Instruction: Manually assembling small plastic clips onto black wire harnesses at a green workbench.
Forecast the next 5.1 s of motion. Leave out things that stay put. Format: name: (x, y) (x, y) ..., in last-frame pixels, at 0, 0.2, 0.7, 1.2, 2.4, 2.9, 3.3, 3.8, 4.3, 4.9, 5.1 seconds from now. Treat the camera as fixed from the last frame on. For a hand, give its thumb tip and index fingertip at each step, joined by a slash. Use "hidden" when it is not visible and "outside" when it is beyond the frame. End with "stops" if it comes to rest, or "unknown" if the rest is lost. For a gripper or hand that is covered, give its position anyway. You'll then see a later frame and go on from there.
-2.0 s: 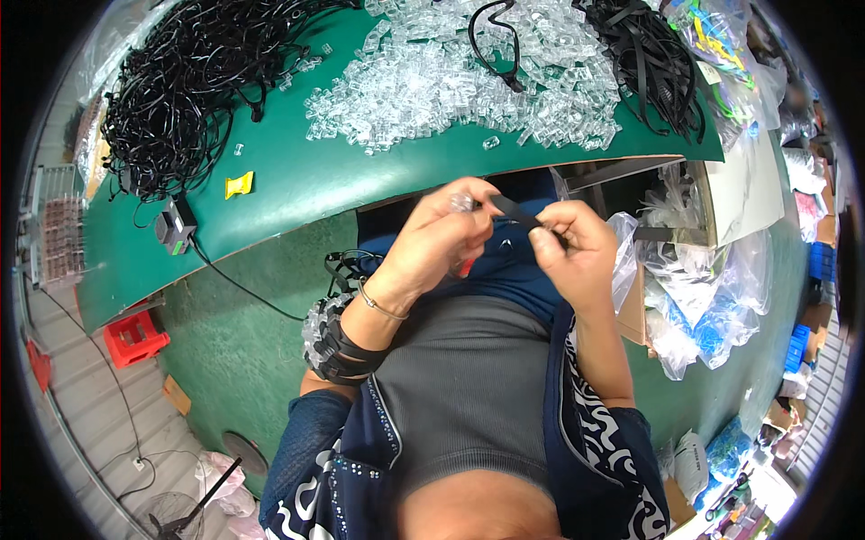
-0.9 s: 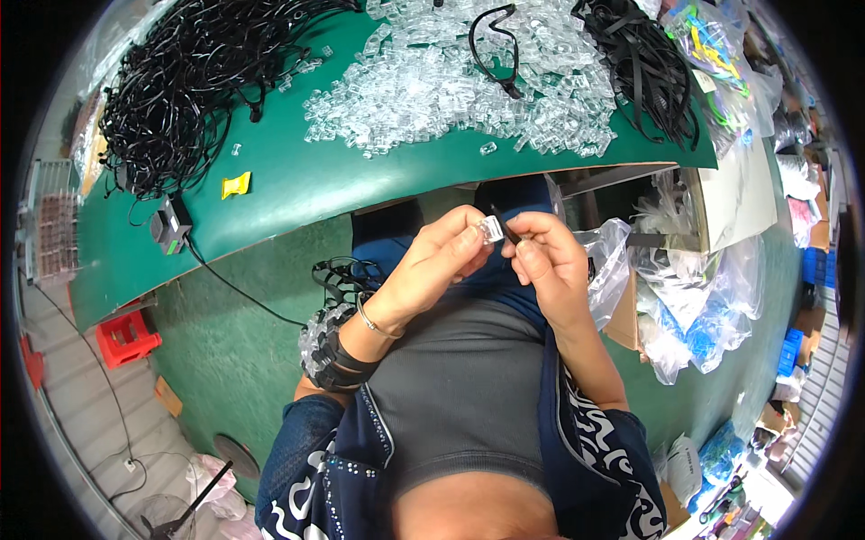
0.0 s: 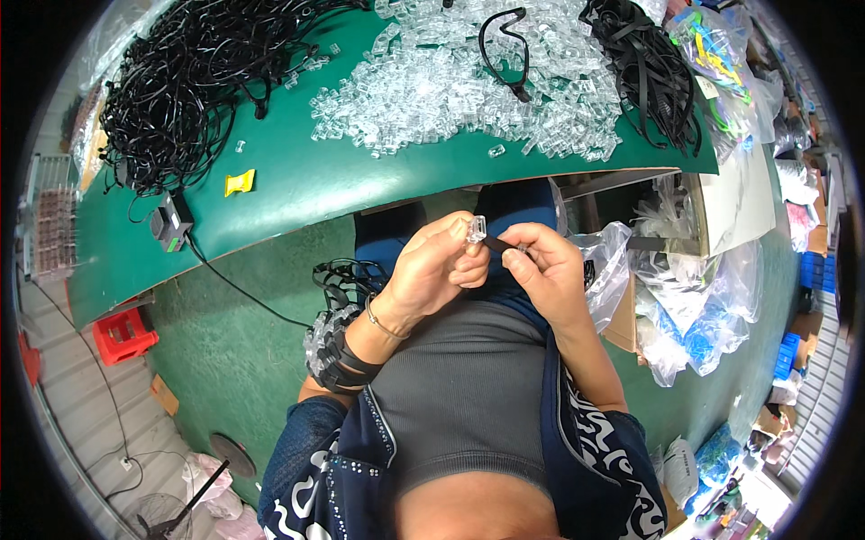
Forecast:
black strap harness: (499, 246) (501, 246) (521, 258) (501, 247) (501, 256) (509, 281) (506, 261) (508, 258) (500, 257) (328, 285) hidden
clear plastic clip: (477, 229) (482, 235) (500, 254) hidden hidden hidden hidden (484, 263) (476, 266) hidden hidden
black cord loop with connector: (504, 53) (504, 53) (504, 53) (504, 53) (504, 53) (504, 53) (504, 53) (504, 53) (504, 53) (511, 54) (518, 40)
left hand: (457, 218)/(469, 250) (461, 220)/(470, 252) (489, 256)/(491, 261) (484, 241)/(486, 247) (498, 262)/(497, 252) (490, 268)/(492, 292) (489, 259)/(494, 277) (479, 256)/(486, 270) (462, 254)/(479, 275) (313, 346)/(352, 368) (327, 400)/(362, 409)
right hand: (506, 257)/(501, 241) (511, 254)/(504, 237) (551, 257)/(540, 257) (498, 260)/(502, 237) (507, 255)/(509, 258) (528, 272)/(524, 291) (491, 281)/(498, 250) (494, 278)/(502, 243) (494, 275)/(494, 243) (527, 72)/(539, 54) (532, 68)/(530, 58)

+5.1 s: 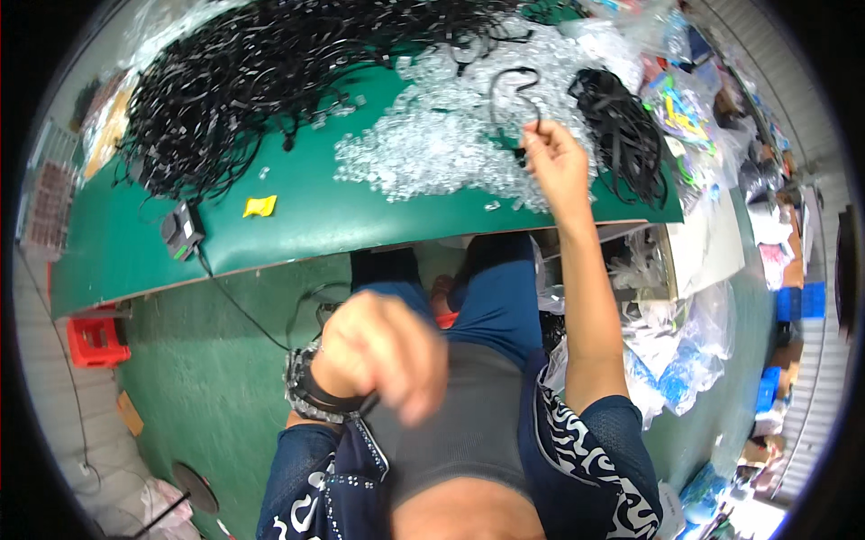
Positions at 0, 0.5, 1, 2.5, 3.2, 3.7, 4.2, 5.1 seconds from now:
black cord loop with connector: (516, 111) (482, 227) (508, 280) (481, 268) (490, 287) (493, 339) (513, 316) (511, 288)
flat black strap: hidden hidden (621, 134) (490, 279) (496, 299) (507, 328) (531, 282) (560, 237)
left hand: (353, 388)/(389, 395) (450, 220)/(474, 227) (490, 276)/(511, 271) (477, 287)/(479, 262) (483, 302)/(485, 279) (491, 338)/(496, 334) (504, 314)/(507, 309) (504, 280)/(502, 273)
right hand: (525, 135)/(524, 126) (578, 197)/(582, 187) (624, 147)/(625, 146) (496, 280)/(488, 282) (499, 293)/(492, 292) (512, 316)/(511, 315) (540, 269)/(526, 274) (563, 240)/(554, 244)

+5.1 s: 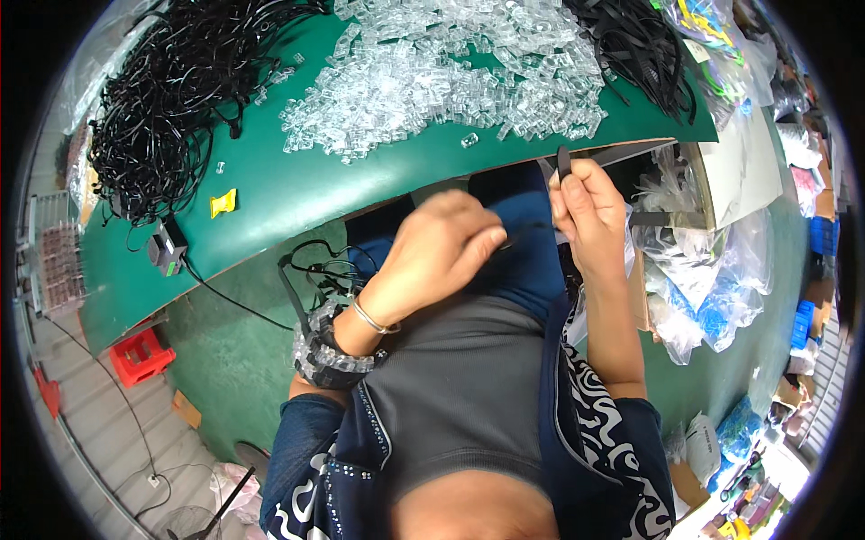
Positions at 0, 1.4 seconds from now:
flat black strap: (562, 173) (482, 206)
left hand: (496, 234)/(494, 224) (473, 220)/(470, 192)
right hand: (566, 176)/(555, 181) (504, 216)/(501, 223)

